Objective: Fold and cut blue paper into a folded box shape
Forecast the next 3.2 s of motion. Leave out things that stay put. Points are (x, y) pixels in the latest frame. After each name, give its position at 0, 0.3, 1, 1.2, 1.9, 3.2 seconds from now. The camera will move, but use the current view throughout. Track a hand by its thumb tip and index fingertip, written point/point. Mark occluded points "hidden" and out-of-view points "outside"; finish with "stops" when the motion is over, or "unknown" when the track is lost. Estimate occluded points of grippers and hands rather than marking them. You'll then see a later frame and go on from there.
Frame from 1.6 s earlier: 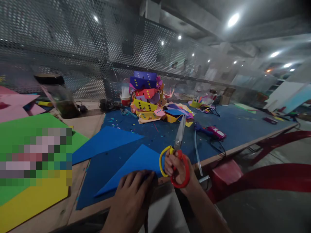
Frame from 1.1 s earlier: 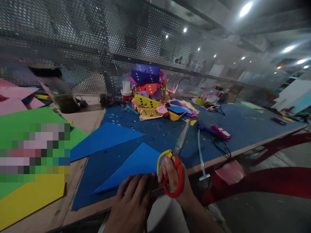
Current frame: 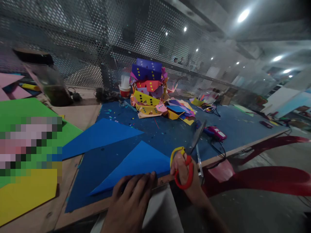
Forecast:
red and yellow handled scissors: (188, 154) (188, 154) (196, 152) (197, 153) hidden (186, 157)
left hand: (150, 193)/(155, 176) (150, 193)/(154, 176) (146, 194)/(155, 176) (146, 193)/(155, 176) (148, 194)/(155, 176) (100, 196)/(100, 193)
right hand: (174, 156)/(173, 171) (174, 157)/(173, 171) (186, 152)/(184, 167) (187, 152)/(185, 167) unknown

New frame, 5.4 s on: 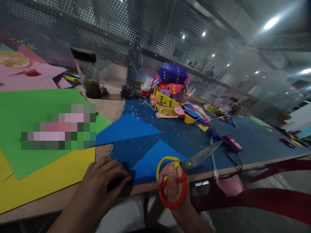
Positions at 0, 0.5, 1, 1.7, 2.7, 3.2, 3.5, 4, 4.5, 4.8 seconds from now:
red and yellow handled scissors: (186, 166) (187, 166) (186, 166) (181, 169) (179, 166) (172, 165) (169, 163) (176, 163) (186, 165) (184, 166)
blue paper triangle with folded edge: (156, 159) (156, 160) (156, 160) (156, 157) (156, 156) (158, 154) (159, 153) (157, 154) (165, 154) (165, 155)
left hand: (130, 176)/(128, 178) (130, 176)/(128, 178) (126, 176)/(132, 176) (126, 174)/(132, 177) (126, 173)/(132, 176) (126, 174)/(132, 176) (126, 175)/(132, 178) (125, 174)/(131, 177) (137, 170)/(142, 174) (138, 170)/(142, 173)
right hand: (169, 165)/(164, 182) (168, 165)/(162, 181) (167, 166)/(163, 181) (164, 168)/(157, 184) (158, 166)/(154, 183) (157, 166)/(152, 185) (155, 166)/(151, 185) (156, 163)/(152, 181) (169, 163)/(162, 180) (164, 165)/(159, 181)

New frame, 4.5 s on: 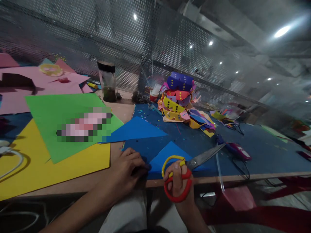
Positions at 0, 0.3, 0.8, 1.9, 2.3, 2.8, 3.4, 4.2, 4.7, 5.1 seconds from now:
red and yellow handled scissors: (190, 165) (188, 166) (177, 164) (176, 163) (170, 161) (170, 161) (168, 162) (163, 160) (170, 162) (186, 162)
blue paper triangle with folded edge: (170, 155) (170, 155) (171, 154) (169, 154) (170, 153) (169, 153) (169, 154) (175, 162) (172, 154) (171, 154)
left hand: (145, 168)/(149, 171) (145, 167)/(148, 170) (145, 168)/(147, 172) (139, 168)/(144, 173) (137, 168)/(143, 168) (128, 176)/(140, 173) (126, 183)/(139, 177) (125, 183)/(140, 178) (126, 182)/(139, 175) (127, 181)/(138, 175)
right hand: (174, 162)/(167, 178) (169, 164)/(164, 179) (164, 163)/(159, 178) (156, 161)/(153, 178) (155, 160)/(149, 179) (152, 161)/(149, 178) (153, 161)/(148, 179) (146, 161)/(141, 181) (153, 162)/(147, 179) (170, 162)/(164, 180)

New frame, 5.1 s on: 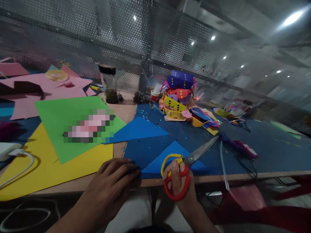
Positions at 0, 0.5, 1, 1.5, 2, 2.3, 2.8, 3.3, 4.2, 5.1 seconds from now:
red and yellow handled scissors: (188, 161) (201, 159) (221, 156) (194, 136) (190, 137) stops
blue paper triangle with folded edge: (173, 153) (173, 161) (176, 161) (176, 160) (177, 162) (179, 160) (177, 160) (177, 160) stops
left hand: (130, 180)/(141, 174) (130, 181)/(141, 173) (135, 178)/(140, 167) (158, 176)/(162, 169) (158, 172)/(159, 172) (159, 169)/(162, 170) (158, 175)/(164, 172) (156, 173)/(162, 173) (152, 174)/(155, 174) (151, 167)/(153, 174)
right hand: (172, 161)/(166, 179) (184, 156)/(182, 172) (209, 160)/(215, 166) (198, 141)/(199, 138) (193, 162)/(191, 159) (187, 173)/(185, 171) (189, 174)/(184, 173) (188, 174)/(185, 177) (185, 171)/(184, 173) (179, 172)/(179, 173)

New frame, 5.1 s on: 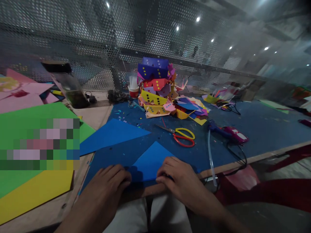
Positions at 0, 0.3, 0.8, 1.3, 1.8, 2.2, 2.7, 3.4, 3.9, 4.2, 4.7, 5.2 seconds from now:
left hand: (124, 179)/(129, 185) (128, 180)/(130, 184) (131, 180)/(129, 186) (134, 176)/(128, 183) (130, 177)/(126, 180) (127, 176)/(118, 179) (123, 173)/(117, 168) (148, 196)/(151, 178) (151, 198)/(157, 179) (156, 199)/(158, 179) (161, 199)/(163, 178) (161, 197)/(163, 177)
right hand: (158, 178)/(157, 180) (157, 176)/(158, 178) (156, 177)/(159, 178) (154, 176)/(160, 176) (154, 175)/(160, 173) (154, 175)/(159, 172) (153, 175)/(160, 172) (167, 175)/(169, 176) (172, 173)/(173, 175) (171, 171)/(173, 173) (181, 173)/(182, 174) (179, 169)/(182, 170)

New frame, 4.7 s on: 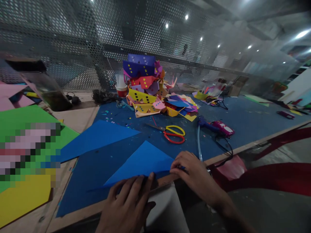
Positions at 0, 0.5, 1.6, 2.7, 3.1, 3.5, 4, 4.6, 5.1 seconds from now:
red and yellow handled scissors: (164, 130) (164, 130) (164, 130) (171, 131) (193, 151) (176, 155) (188, 154) (197, 155) (199, 154)
right hand: (171, 170)/(172, 171) (169, 166)/(173, 167) (179, 162)/(180, 162) (180, 135)/(179, 129) (178, 153)/(178, 168) (163, 158)/(159, 176) (173, 157)/(172, 173) (181, 156)/(179, 170) (184, 155)/(182, 169)

